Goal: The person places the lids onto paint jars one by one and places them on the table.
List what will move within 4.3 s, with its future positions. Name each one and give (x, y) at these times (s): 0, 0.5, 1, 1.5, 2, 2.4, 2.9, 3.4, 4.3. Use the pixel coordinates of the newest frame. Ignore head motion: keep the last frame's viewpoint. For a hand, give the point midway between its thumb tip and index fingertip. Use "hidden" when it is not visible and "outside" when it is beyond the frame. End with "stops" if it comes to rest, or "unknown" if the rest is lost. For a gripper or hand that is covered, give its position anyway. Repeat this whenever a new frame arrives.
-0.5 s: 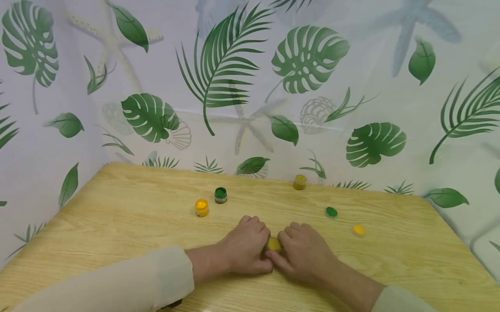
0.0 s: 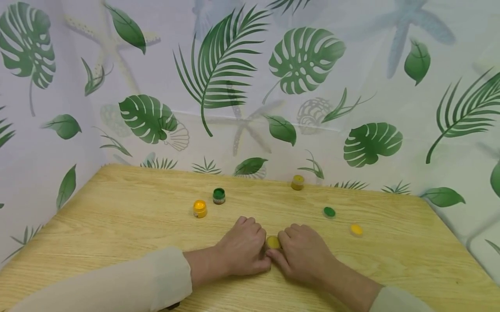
olive-yellow paint jar with lid: (273, 243) (275, 242) (287, 182) stops
bright yellow paint jar: (200, 209) (200, 209) (200, 209) (200, 209) (200, 209) (200, 209) (202, 209) (205, 215) (250, 227)
bright yellow lid: (356, 230) (356, 230) (356, 230) (356, 230) (356, 230) (357, 229) (356, 229) (354, 228) (314, 233)
left hand: (269, 246) (258, 241) (222, 235) (194, 228) (198, 219) (209, 210) (213, 209) (215, 215) (255, 225)
right hand: (283, 244) (285, 242) (320, 241) (363, 241) (358, 231) (352, 223) (354, 224) (351, 227) (315, 228)

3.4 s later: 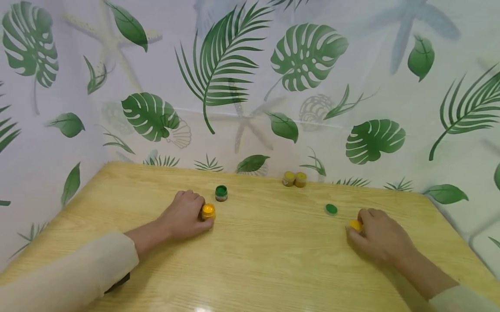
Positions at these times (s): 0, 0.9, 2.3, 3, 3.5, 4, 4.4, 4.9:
bright yellow paint jar: (208, 212) (252, 224) (272, 241) stops
bright yellow lid: (355, 225) (315, 230) (274, 237) (276, 237) (272, 236) stops
left hand: (218, 212) (258, 223) (275, 238) stops
right hand: (353, 224) (317, 226) (281, 231) (283, 235) stops

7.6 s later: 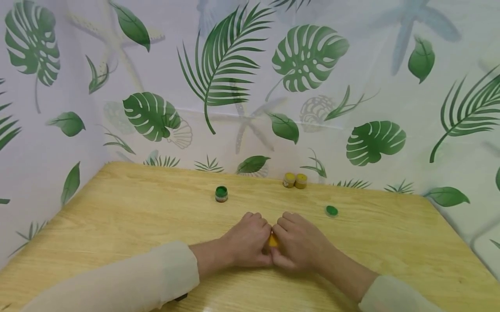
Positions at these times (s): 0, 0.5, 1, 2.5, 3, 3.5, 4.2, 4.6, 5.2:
bright yellow paint jar: (272, 243) (273, 242) (272, 241) (272, 243) (274, 241) (271, 240) (272, 241) (273, 236) (287, 221)
bright yellow lid: (273, 240) (274, 239) (272, 239) (273, 239) (275, 238) (273, 237) (273, 237) (274, 234) (288, 218)
left hand: (275, 240) (275, 243) (274, 241) (275, 241) (275, 243) (274, 240) (274, 241) (270, 236) (254, 225)
right hand: (282, 237) (282, 237) (281, 237) (280, 236) (283, 236) (281, 235) (282, 236) (283, 232) (295, 217)

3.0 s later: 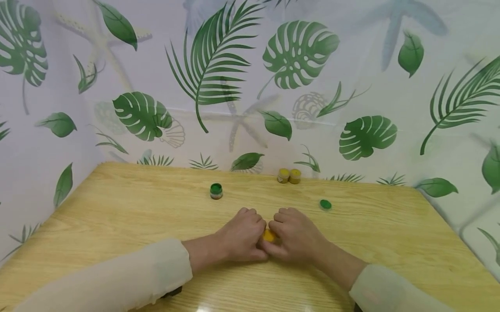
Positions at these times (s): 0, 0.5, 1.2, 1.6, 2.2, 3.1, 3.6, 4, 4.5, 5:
bright yellow paint jar: (268, 237) (266, 237) (266, 238) (267, 233) (281, 217) (312, 193) (323, 189) stops
bright yellow lid: (270, 235) (268, 233) (268, 235) (269, 231) (282, 215) (314, 189) (325, 185) stops
green lid: (325, 204) (325, 204) (325, 204) (325, 204) (325, 204) (325, 204) (325, 204) (325, 204) (321, 208) (314, 209)
left hand: (269, 239) (269, 236) (269, 237) (265, 233) (249, 222) (223, 204) (223, 198) (225, 196) stops
right hand: (277, 233) (275, 231) (277, 232) (277, 229) (289, 213) (316, 186) (330, 189) (325, 201) (326, 204) (319, 200)

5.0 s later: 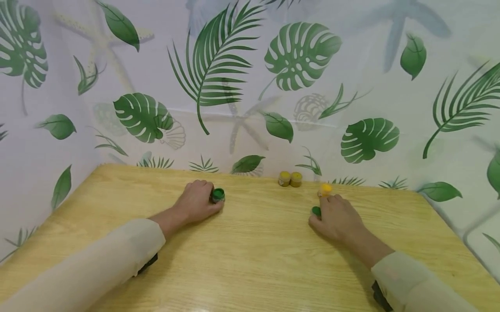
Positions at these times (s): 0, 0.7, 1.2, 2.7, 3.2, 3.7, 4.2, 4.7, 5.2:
green paint jar: (218, 196) (219, 197) (239, 207) (261, 237) (265, 243) stops
green lid: (316, 211) (308, 209) (300, 216) (270, 235) stops
left hand: (227, 196) (230, 196) (247, 206) (267, 234) (272, 242) stops
right hand: (320, 203) (314, 209) (305, 215) (279, 231) (279, 236) stops

